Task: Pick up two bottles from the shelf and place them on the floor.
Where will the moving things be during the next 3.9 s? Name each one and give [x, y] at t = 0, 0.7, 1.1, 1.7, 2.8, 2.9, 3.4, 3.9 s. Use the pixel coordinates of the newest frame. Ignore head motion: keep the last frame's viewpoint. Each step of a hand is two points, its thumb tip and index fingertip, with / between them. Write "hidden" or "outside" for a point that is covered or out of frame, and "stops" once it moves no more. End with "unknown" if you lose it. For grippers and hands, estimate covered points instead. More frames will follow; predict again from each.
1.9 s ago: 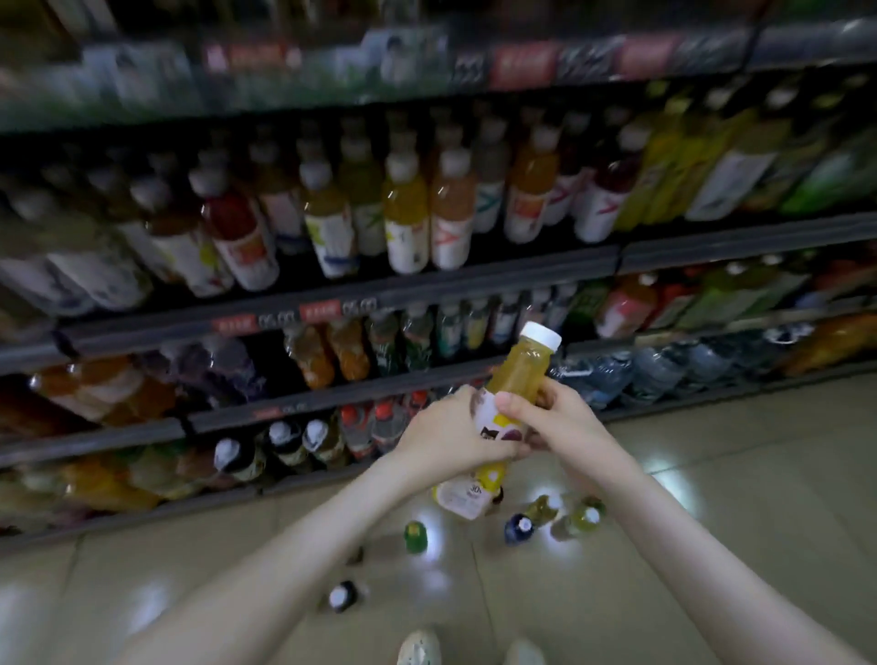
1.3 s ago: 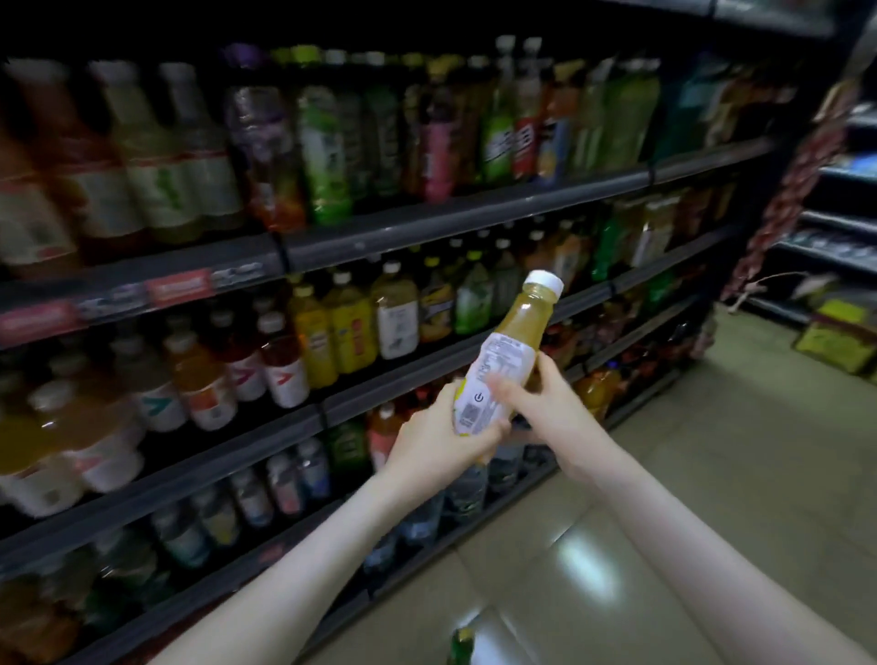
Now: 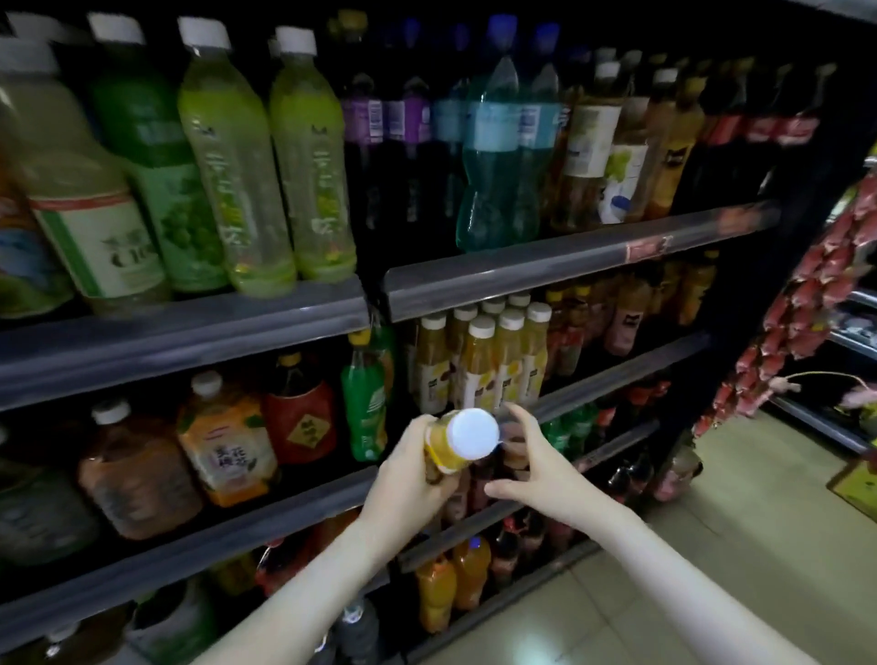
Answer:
yellow juice bottle with white cap: [452, 446] [462, 374] [504, 339] [591, 310] [591, 310] [591, 310] [591, 310] hidden
tea bottle with green grape and blue label: [621, 167] [621, 167] [621, 167] [621, 167] [649, 156] [684, 141] [385, 543] hidden
left hand: [462, 465]/[451, 420] [453, 405]/[430, 388] [500, 383]/[455, 349] [474, 352]/[449, 310] [553, 242]/[529, 195] [571, 258]/[542, 213] [416, 642]/[360, 576] unknown
right hand: [482, 476]/[502, 398] [509, 395]/[511, 344] [520, 380]/[513, 325] [477, 352]/[466, 306] [623, 181]/[661, 159] [648, 174]/[695, 143] [382, 636]/[364, 552] unknown

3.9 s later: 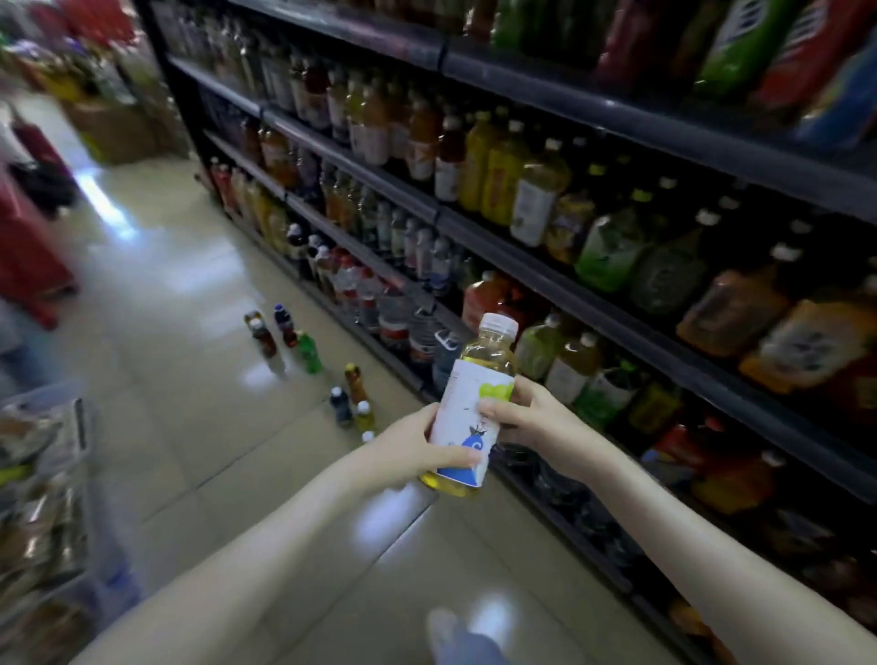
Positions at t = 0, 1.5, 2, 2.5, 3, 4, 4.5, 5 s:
tea bottle with green grape and blue label: [470, 407] [259, 83] [296, 109] [303, 103] [309, 118] [303, 90] [319, 95] [326, 95]
red drink bottle with white cap: hidden [323, 93] [323, 93] [323, 93] [323, 93] [323, 93] [315, 93] [286, 75]
left hand: [481, 459]/[474, 422] [242, 91]/[260, 79] [281, 114]/[298, 113] [317, 88]/[330, 60] [328, 103]/[339, 82] [306, 89]/[316, 63] [301, 83]/[302, 66] [267, 46]/[275, 39]
right hand: [475, 411]/[472, 389] [237, 59]/[283, 81] [286, 102]/[312, 100] [296, 97]/[321, 95] [302, 115]/[321, 116] [294, 89]/[316, 86] [311, 94]/[329, 95] [318, 99]/[333, 98]

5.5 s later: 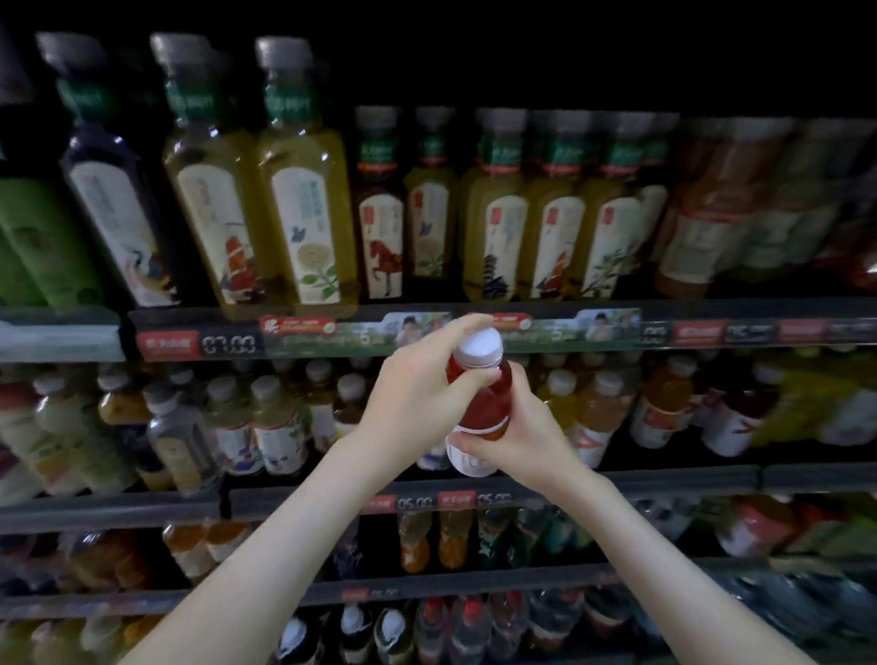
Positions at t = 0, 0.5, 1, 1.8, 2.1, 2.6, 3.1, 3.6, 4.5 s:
red drink bottle with white cap: [478, 404] [848, 326] outside [704, 418] [697, 415] stops
left hand: [506, 363]/[505, 307] [736, 289]/[745, 237] [816, 359]/[820, 320] [677, 426]/[661, 387] [676, 430]/[647, 389] [646, 461]/[641, 412] [389, 487]/[374, 444] [282, 480]/[270, 433] [311, 443]/[261, 436]
right hand: [457, 432]/[486, 357] [807, 342]/outside [870, 356]/outside [681, 423]/[726, 401] [688, 443]/[735, 408] [658, 444]/[689, 399] [444, 465]/[451, 417] [319, 446]/[365, 422] [336, 441]/[366, 422]

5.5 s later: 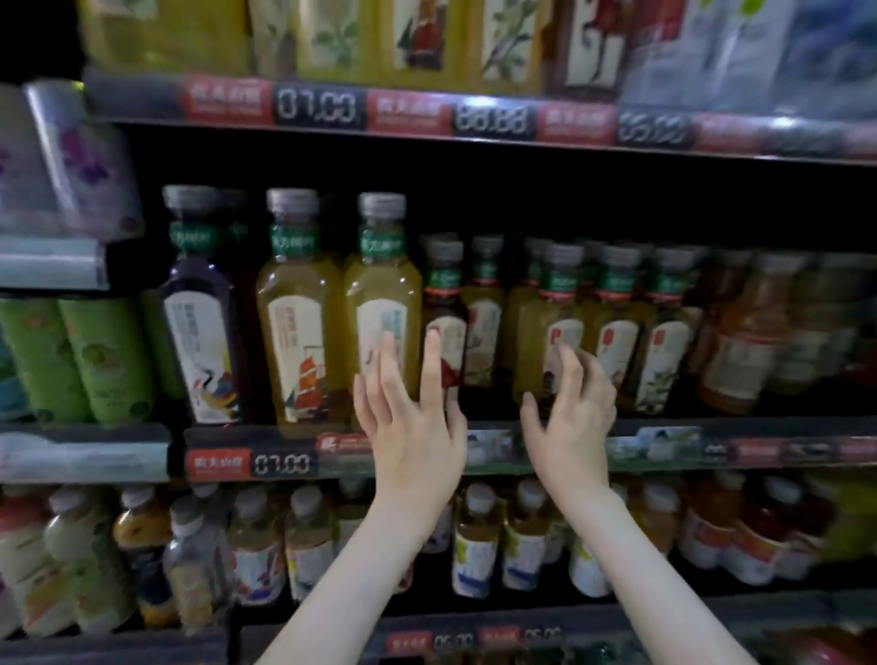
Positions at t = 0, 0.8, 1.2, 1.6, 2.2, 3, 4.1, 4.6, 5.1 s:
left hand: [454, 403]/[426, 334] [848, 396]/[866, 335] outside outside [845, 339]/outside outside outside outside outside
right hand: [529, 392]/[559, 342] outside outside outside outside outside outside outside outside

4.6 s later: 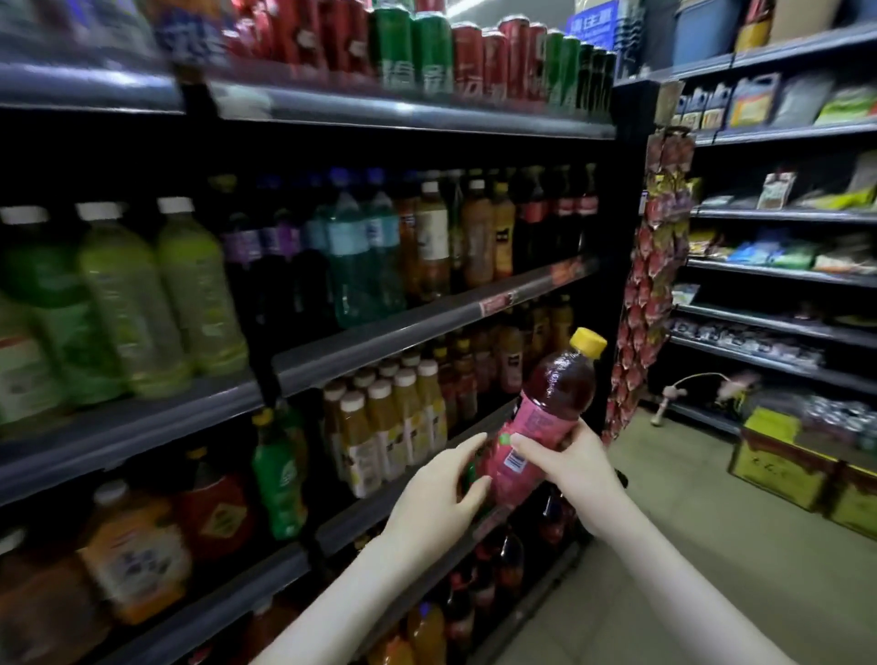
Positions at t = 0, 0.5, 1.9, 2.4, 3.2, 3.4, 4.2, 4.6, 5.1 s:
dark juice bottle with pink label and yellow cap: [541, 418] [605, 344] [539, 340] stops
orange juice bottle with yellow cap: [502, 230] [502, 230] [502, 230] [502, 230] [555, 225] [579, 249] [552, 336] stops
left hand: [489, 472]/[486, 424] [549, 361]/[535, 340] [561, 335]/[548, 312] [527, 280]/[517, 255] [533, 291]/[523, 266] [562, 289]/[551, 274] [551, 348]/[545, 320] [547, 349]/[540, 322] [564, 292]/[557, 274]
right hand: [510, 446]/[526, 422] [587, 359]/[597, 344] [562, 335]/[554, 311] [540, 252]/[532, 233] [552, 240]/[557, 224] [574, 266]/[581, 252] [558, 340]/[562, 329] [550, 350]/[560, 318] [568, 292]/[579, 265]

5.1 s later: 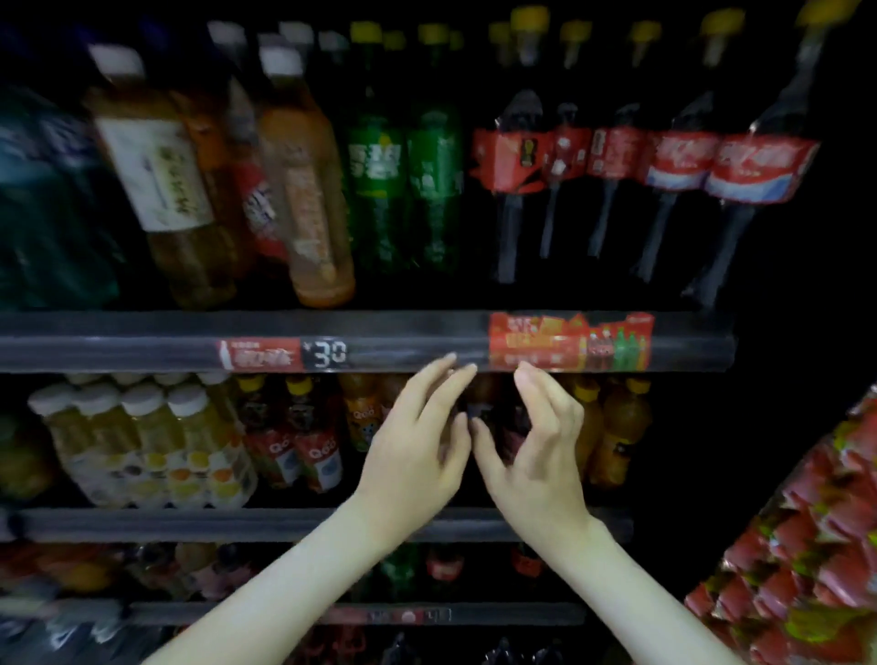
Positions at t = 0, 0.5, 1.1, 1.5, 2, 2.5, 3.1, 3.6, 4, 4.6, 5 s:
amber tea bottle with orange label and white cap: [304, 185] [310, 198] [141, 209] outside outside outside outside outside outside outside outside
left hand: [452, 401]/[453, 349] [212, 283]/[190, 213] [99, 379]/[17, 275] outside outside outside outside outside outside outside outside
right hand: [471, 404]/[515, 354] [278, 229]/[360, 172] [97, 295]/[147, 237] outside outside outside outside outside outside outside outside

